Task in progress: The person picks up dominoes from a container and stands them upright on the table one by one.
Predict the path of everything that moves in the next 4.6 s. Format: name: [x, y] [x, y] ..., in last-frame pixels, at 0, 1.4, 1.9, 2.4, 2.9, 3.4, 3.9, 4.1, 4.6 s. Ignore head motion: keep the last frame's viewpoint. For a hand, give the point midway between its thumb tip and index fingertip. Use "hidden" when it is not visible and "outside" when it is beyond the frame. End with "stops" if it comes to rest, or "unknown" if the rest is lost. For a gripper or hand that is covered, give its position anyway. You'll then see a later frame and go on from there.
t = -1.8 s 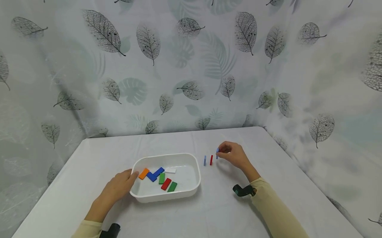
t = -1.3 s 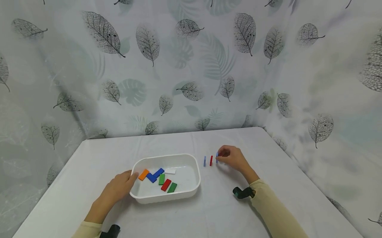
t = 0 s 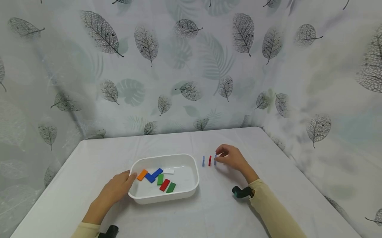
right hand: [217, 156] [180, 167] [171, 176] [168, 182] [169, 188] [169, 192] [169, 189] [168, 188] [169, 184]

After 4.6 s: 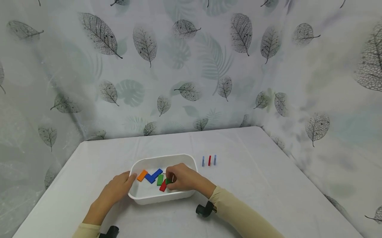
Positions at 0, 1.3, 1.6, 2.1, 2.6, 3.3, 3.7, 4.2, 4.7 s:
dark green domino: [169, 182] [170, 169] [173, 167] [181, 162] [192, 155] [200, 158] [201, 161] [202, 164] [202, 167]
right hand: [169, 184] [171, 172] [174, 169] [181, 164] [192, 158] [200, 160] [201, 162] [203, 165] [203, 168]

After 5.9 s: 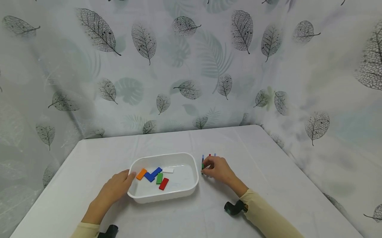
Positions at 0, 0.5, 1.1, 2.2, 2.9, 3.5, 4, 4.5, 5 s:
red domino: [164, 184] [164, 184] [164, 184] [164, 184] [164, 185] [165, 184] [167, 181] [166, 179] [165, 173]
right hand: [203, 169] [204, 165] [193, 167] [174, 177] [162, 185] [164, 187] [165, 187] [165, 183] [163, 176]

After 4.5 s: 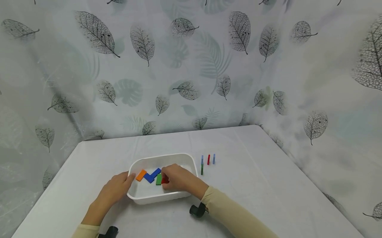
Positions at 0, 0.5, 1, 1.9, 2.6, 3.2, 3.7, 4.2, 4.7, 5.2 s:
red domino: [165, 180] [164, 173] [168, 169] [181, 161] [192, 158] [200, 157] [206, 158] [209, 162] [209, 165] [209, 167]
right hand: [164, 184] [163, 176] [168, 171] [181, 163] [191, 159] [200, 157] [206, 159] [209, 162] [209, 165] [209, 167]

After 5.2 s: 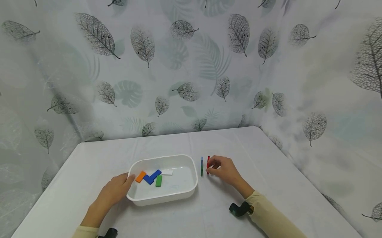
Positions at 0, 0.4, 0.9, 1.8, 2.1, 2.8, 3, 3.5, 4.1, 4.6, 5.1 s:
right hand: [209, 168] [209, 169] [210, 167] [201, 160] [194, 162] [181, 168] [178, 168] [169, 168] [164, 169] stops

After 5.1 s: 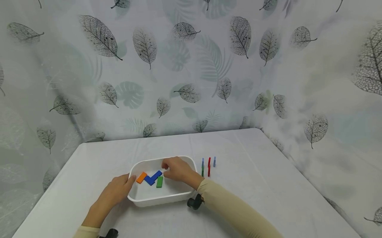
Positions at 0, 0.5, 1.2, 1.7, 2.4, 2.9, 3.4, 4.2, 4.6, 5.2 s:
white domino: [166, 171] [166, 173] [165, 173] [166, 174] [166, 173] [165, 173] [166, 173] [164, 171] [166, 168] [174, 164]
right hand: [165, 172] [166, 175] [167, 175] [168, 175] [167, 175] [167, 176] [166, 176] [163, 173] [166, 170] [173, 166]

